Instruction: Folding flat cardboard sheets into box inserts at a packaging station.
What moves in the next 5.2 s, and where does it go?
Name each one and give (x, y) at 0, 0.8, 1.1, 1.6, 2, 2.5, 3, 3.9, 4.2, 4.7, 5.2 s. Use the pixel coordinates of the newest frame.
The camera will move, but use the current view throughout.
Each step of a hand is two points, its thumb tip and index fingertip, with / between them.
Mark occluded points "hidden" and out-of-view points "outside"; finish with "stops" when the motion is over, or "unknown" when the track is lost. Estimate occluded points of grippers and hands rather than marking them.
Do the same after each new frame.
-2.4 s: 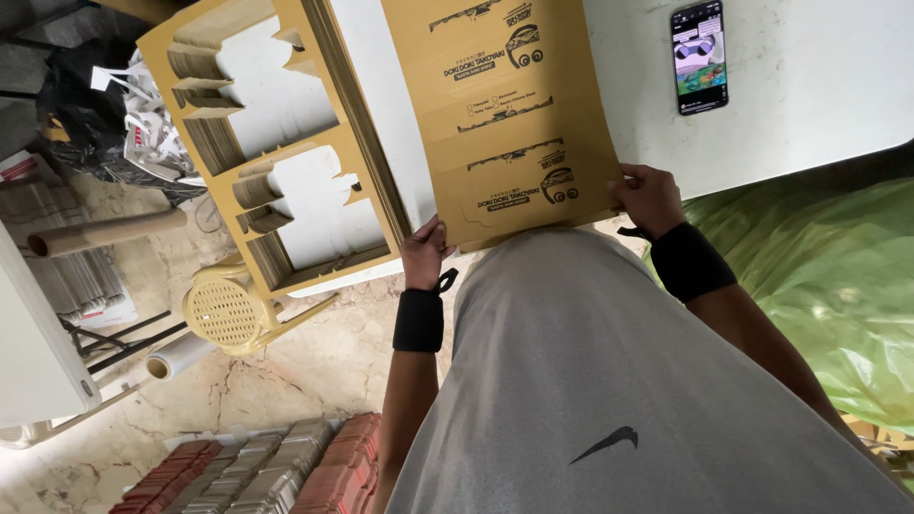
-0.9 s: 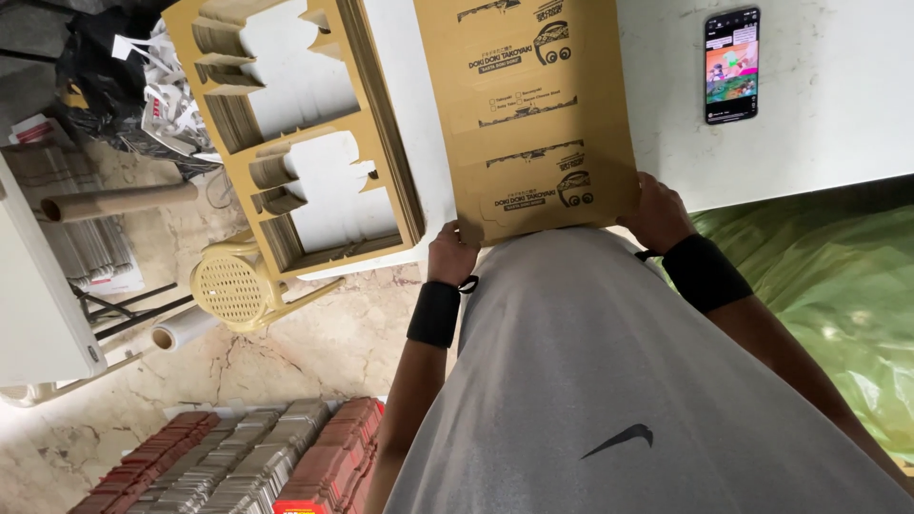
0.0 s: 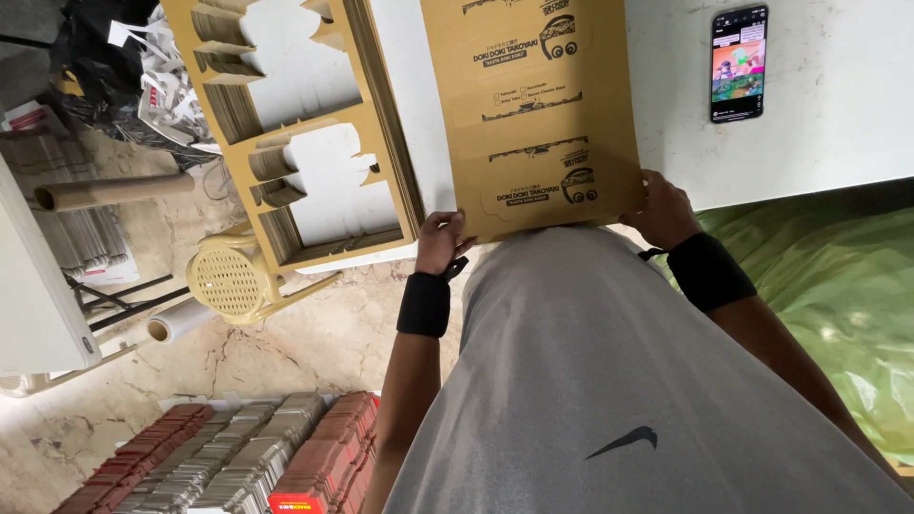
bunch of printed brown cardboard sheets with silver backing: (531, 74) (530, 76) (531, 75) (532, 73) (532, 74) (531, 75) (532, 78) (521, 54) (532, 42) outside outside
left hand: (462, 215)/(461, 216) (472, 218)/(461, 207) (486, 246)/(462, 208) (478, 241)/(460, 221) (478, 240)/(462, 225) (464, 232)/(466, 219) (480, 188)/(477, 189) (446, 154)/(460, 143) (462, 168)/(436, 144) (450, 11)/(437, 28) outside/(431, 14)
right hand: (613, 217)/(640, 176) (631, 187)/(645, 173) (617, 219)/(640, 172) (629, 212)/(645, 184) (620, 214)/(638, 184) (638, 195)/(640, 174) (658, 186)/(662, 159) (647, 114)/(640, 104) (656, 81)/(658, 81) outside outside

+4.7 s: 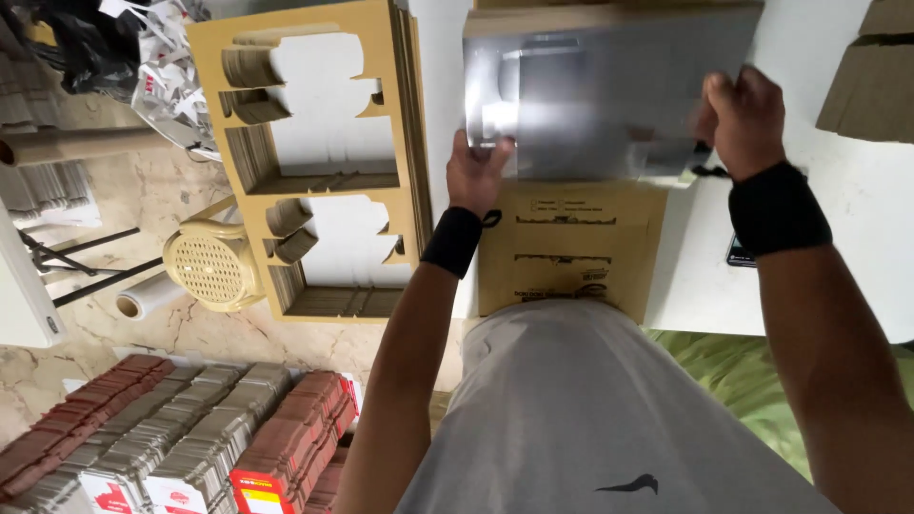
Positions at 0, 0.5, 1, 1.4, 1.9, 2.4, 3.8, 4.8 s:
bunch of printed brown cardboard sheets with silver backing: (600, 86) (588, 76) (586, 85) (587, 81) (589, 74) (583, 91) (573, 186) (571, 191)
left hand: (509, 142)/(489, 141) (509, 100)/(482, 107) (514, 121)/(474, 121) (515, 118)/(478, 118) (513, 121)/(473, 122) (505, 123)/(475, 125) (512, 309)/(480, 268) (492, 320)/(474, 283)
right hand: (709, 79)/(714, 109) (596, 112)/(608, 92) (575, 128)/(587, 104) (556, 123)/(562, 104) (533, 122)/(545, 96) (537, 133)/(545, 115) (622, 305)/(657, 269) (625, 332)/(650, 291)

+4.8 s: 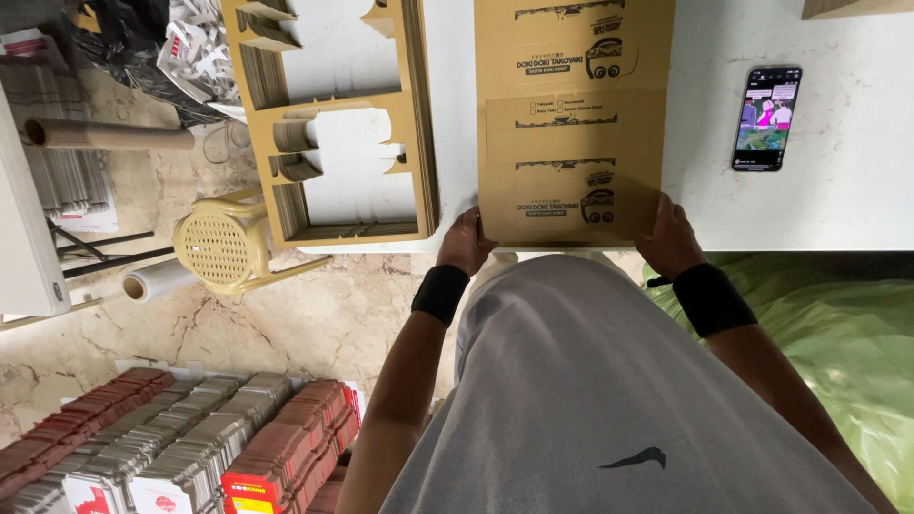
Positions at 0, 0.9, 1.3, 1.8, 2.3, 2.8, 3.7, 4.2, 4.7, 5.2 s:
bunch of printed brown cardboard sheets with silver backing: (571, 94) (573, 96) (568, 107) (561, 109) (564, 108) (572, 104) (573, 100) (575, 101) (570, 108) (567, 104)
left hand: (498, 246)/(479, 209) (490, 211)/(484, 209) (507, 206)/(496, 198) (497, 207)/(482, 194) (499, 206)/(489, 216) (514, 223)/(496, 227) (513, 192)/(494, 197) (517, 196)/(489, 207) (507, 202)/(484, 205) (506, 202)/(488, 203)
right hand: (635, 239)/(658, 196) (630, 244)/(663, 194) (568, 207)/(574, 209) (504, 209)/(524, 224) (511, 205)/(534, 222) (516, 196)/(535, 215) (515, 202)/(541, 220) (510, 208)/(539, 221) (500, 203)/(524, 223) (506, 211)/(535, 226)

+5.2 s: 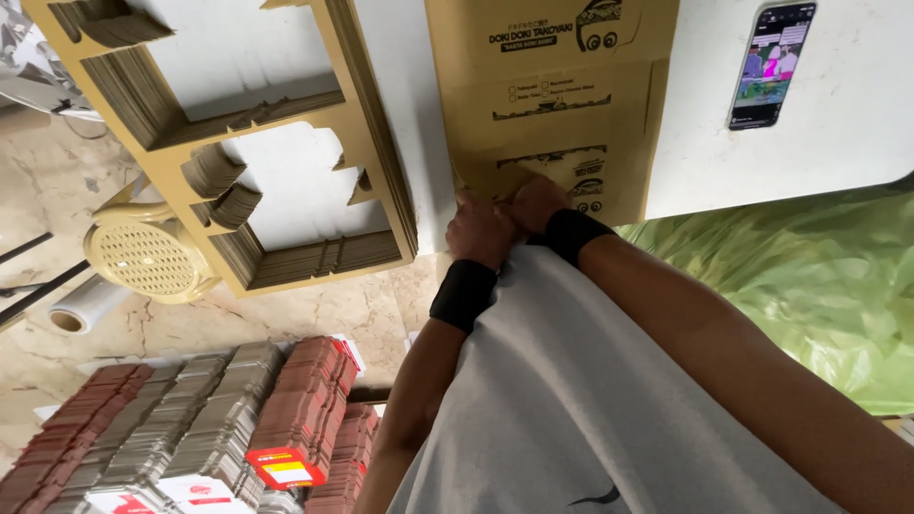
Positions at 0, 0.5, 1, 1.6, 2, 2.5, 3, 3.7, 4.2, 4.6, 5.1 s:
left hand: (495, 208)/(474, 208) (480, 178)/(450, 180) (461, 164)/(455, 160) (463, 127)/(445, 124) (469, 126)/(455, 131) (475, 145)/(450, 148) (467, 179)/(455, 174) (466, 178)/(451, 175) (464, 181)/(448, 185) stops
right hand: (495, 213)/(527, 223) (496, 209)/(517, 228) (545, 177)/(554, 207) (471, 149)/(498, 171) (480, 154)/(502, 164) (485, 151)/(495, 166) (479, 192)/(505, 213) (471, 184)/(503, 205) (471, 183)/(502, 203) (472, 176)/(509, 199) (483, 183)/(506, 198)

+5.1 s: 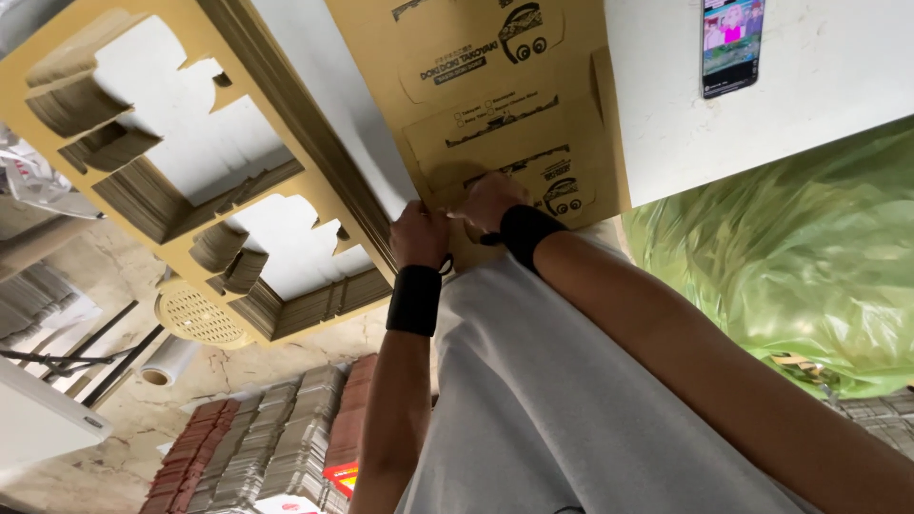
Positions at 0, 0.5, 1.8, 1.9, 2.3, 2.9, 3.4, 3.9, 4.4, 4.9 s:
left hand: (439, 213)/(427, 215) (457, 226)/(426, 208) (449, 218)/(435, 215) (442, 219)/(432, 217) (434, 215)/(423, 208) (448, 214)/(426, 209) (440, 217)/(427, 216) (444, 219)/(431, 215) (439, 216)/(423, 213) (447, 219)/(420, 204)
right hand: (450, 213)/(471, 225) (444, 224)/(475, 231) (454, 220)/(473, 234) (455, 217)/(472, 233) (457, 217)/(475, 228) (451, 216)/(471, 226) (459, 232)/(480, 234) (448, 216)/(471, 228) stops

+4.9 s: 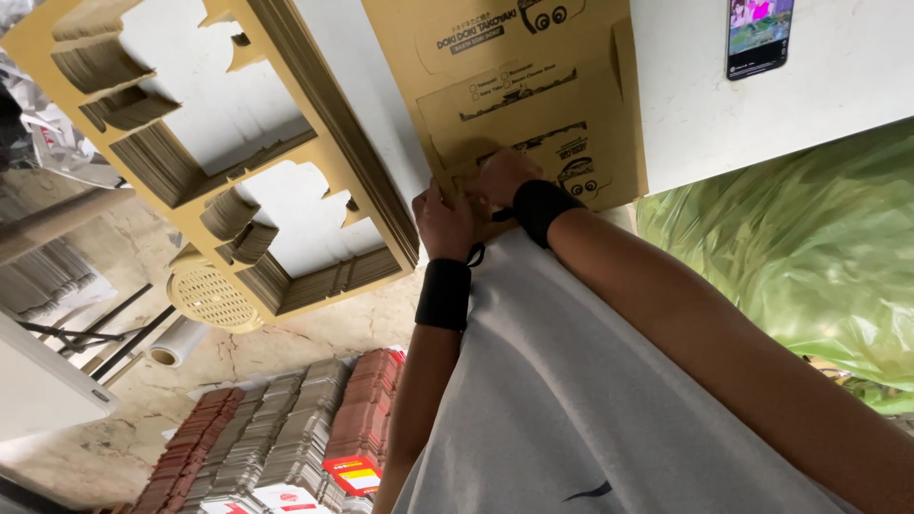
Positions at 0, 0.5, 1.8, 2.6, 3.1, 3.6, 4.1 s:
left hand: (460, 195)/(433, 179) (460, 187)/(437, 179) (455, 177)/(444, 184) (446, 156)/(440, 182) (444, 160)/(441, 182) (453, 179)/(437, 185) (459, 191)/(442, 199)

